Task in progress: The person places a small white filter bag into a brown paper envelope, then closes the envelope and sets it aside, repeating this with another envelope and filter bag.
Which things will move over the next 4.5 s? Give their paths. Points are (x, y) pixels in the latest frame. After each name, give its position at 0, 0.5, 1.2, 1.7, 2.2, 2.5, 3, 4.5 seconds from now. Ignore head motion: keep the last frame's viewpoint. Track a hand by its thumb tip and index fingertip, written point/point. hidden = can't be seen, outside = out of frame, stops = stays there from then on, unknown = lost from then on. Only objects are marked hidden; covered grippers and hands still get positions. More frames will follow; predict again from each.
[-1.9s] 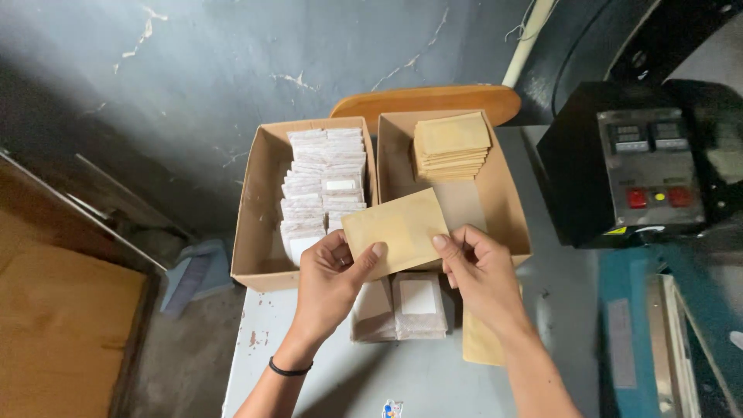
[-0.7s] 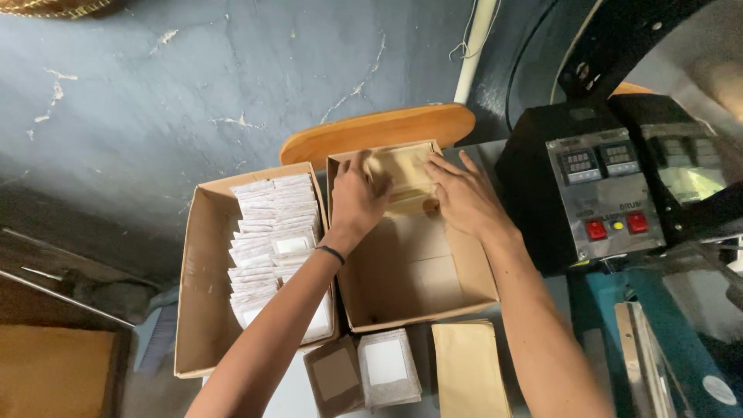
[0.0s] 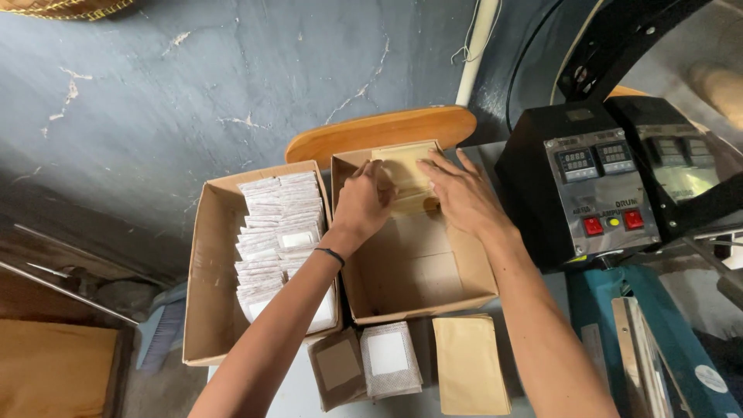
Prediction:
brown paper envelope: (470, 365) (470, 365) (470, 365) (470, 365) (467, 360) (444, 378) (351, 349) (345, 309)
left hand: (393, 193)/(381, 164) (388, 257)/(380, 260) outside/(430, 409) outside/(430, 405) outside/(427, 409) outside/(380, 413) (284, 392)/(292, 400) (275, 360)/(277, 366)
right hand: (435, 186)/(415, 166) (404, 249)/(413, 255) outside/(450, 381) outside/(461, 391) outside outside (391, 353)/(391, 350) (375, 319)/(376, 325)

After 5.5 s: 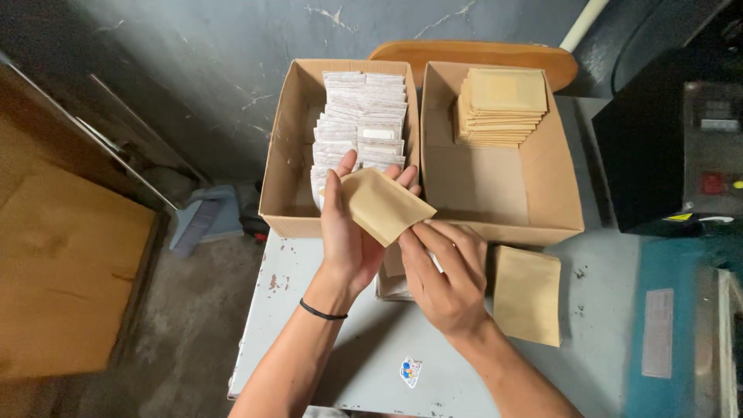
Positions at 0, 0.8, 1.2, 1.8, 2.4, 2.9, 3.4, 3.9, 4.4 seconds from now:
brown paper envelope: (383, 206) (365, 203) (339, 196) (334, 194) (333, 194) (343, 196) (355, 199) (358, 200) (363, 204)
small white filter bag: (392, 276) (392, 276) (392, 276) (396, 258) (413, 242) (408, 259) (407, 264) (408, 267) (407, 271)
left hand: (330, 169)/(356, 153) (337, 172)/(347, 156) (301, 165)/(317, 148) (298, 164)/(310, 148) (295, 163)/(308, 145) (317, 171)/(314, 141) (335, 175)/(329, 141) (341, 178)/(334, 145) (347, 179)/(341, 144)
right hand: (405, 234)/(403, 236) (380, 253)/(374, 236) (393, 254)/(425, 241) (379, 277)/(418, 237) (406, 240)/(413, 235) (407, 247)/(402, 242) (403, 250)/(389, 246) (416, 234)/(392, 242) (410, 239)/(387, 247)

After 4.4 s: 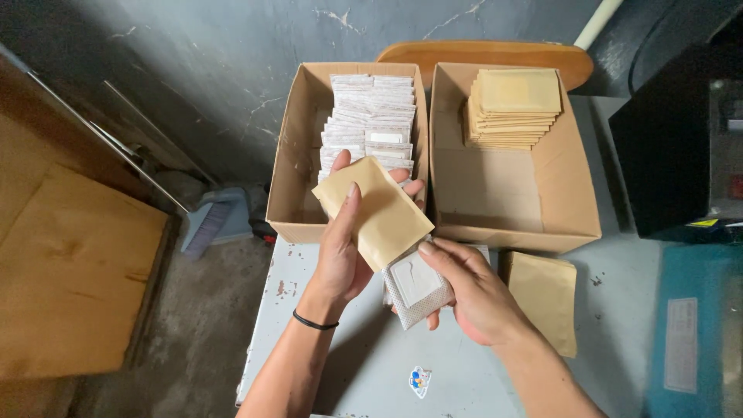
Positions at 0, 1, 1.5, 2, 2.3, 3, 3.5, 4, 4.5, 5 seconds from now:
brown paper envelope: (373, 212) (373, 211) (372, 212) (373, 211) (371, 212) (372, 211) (373, 212) (371, 210) (375, 212) (390, 218)
small white filter bag: (418, 281) (415, 282) (416, 280) (414, 282) (419, 279) (419, 276) (419, 273) (415, 267) (411, 267) (418, 275)
left hand: (356, 188)/(350, 151) (358, 194)/(353, 144) (352, 194)/(353, 143) (357, 194)/(358, 144) (356, 196)/(354, 145) (359, 195)/(347, 146) (361, 194)/(346, 148) (360, 194)/(345, 147) (368, 199)/(349, 148) (370, 209)/(366, 162)
right hand: (421, 248)/(397, 255) (418, 255)/(420, 274) (421, 255)/(428, 272) (417, 258)/(422, 271) (421, 258)/(424, 266) (415, 251)/(417, 237) (423, 254)/(430, 221) (423, 259)/(424, 225) (420, 253)/(424, 234) (434, 255)/(413, 246)

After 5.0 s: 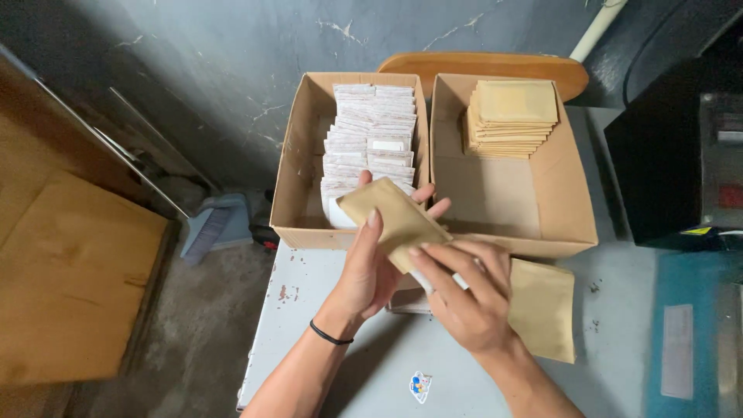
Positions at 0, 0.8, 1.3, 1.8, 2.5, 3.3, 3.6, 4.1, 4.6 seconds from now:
brown paper envelope: (392, 223) (363, 225) (367, 226) (377, 221) (437, 199) (428, 201) (426, 201) (436, 208) (457, 243)
small white filter bag: (419, 279) (391, 267) (388, 265) hidden hidden hidden hidden hidden hidden
left hand: (373, 215)/(369, 169) (348, 192)/(355, 178) (348, 193)/(357, 180) (353, 192)/(362, 175) (436, 239)/(432, 235) (441, 246)/(436, 247) (444, 246)/(441, 256) (452, 249)/(455, 260) (445, 247)/(434, 239)
right hand: (435, 259)/(414, 251) (415, 258)/(400, 253) (413, 259)/(396, 251) (418, 250)/(397, 245) (447, 233)/(447, 256) (457, 232)/(460, 254) (458, 230)/(458, 252) (454, 231)/(455, 241) (480, 218)/(480, 239)

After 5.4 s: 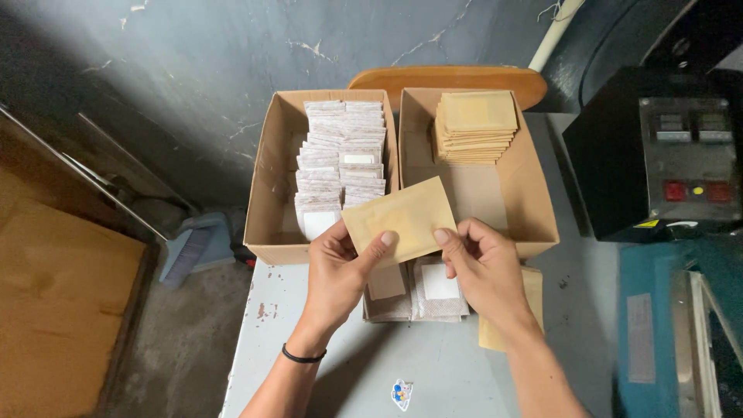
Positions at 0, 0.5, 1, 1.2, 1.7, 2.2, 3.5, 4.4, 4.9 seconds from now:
brown paper envelope: (399, 223) (414, 216) (446, 172) (476, 169) (470, 179) stops
left hand: (398, 229)/(389, 225) (399, 238)/(397, 222) (436, 183)/(416, 176) (488, 189)/(471, 174) (448, 185)/(429, 169) (458, 165)/(426, 130) (479, 117)/(454, 99) (407, 311)/(416, 302) (436, 335)/(443, 323)
right hand: (437, 231)/(443, 258) (452, 226)/(472, 257) (550, 194)/(552, 196) (589, 194)/(595, 197) (506, 206)/(508, 201) (508, 208)/(509, 203) (504, 211)/(512, 206) (462, 268)/(465, 279) (499, 360)/(502, 312)

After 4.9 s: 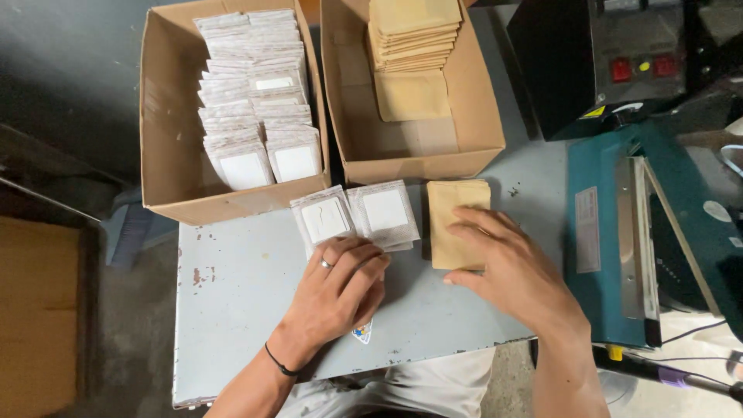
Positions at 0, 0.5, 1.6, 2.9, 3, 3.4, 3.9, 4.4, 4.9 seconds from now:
brown paper envelope: (459, 224) (452, 208) (319, 147) (316, 148) (316, 148) (314, 146) (299, 160) (290, 181) (312, 166)
left hand: (378, 270)/(384, 256) (361, 253)/(359, 233) (333, 193)/(317, 173) (316, 196)/(320, 200) (316, 197)/(318, 198) (310, 199)/(315, 191) (299, 203)/(305, 199) (306, 210)/(300, 208) (223, 176)/(197, 154)
right hand: (452, 281)/(451, 233) (481, 223)/(475, 214) (330, 174)/(316, 160) (329, 183)/(317, 170) (331, 185)/(319, 171) (326, 187)/(313, 169) (312, 213)/(308, 188) (327, 204)/(316, 191) (368, 175)/(374, 166)

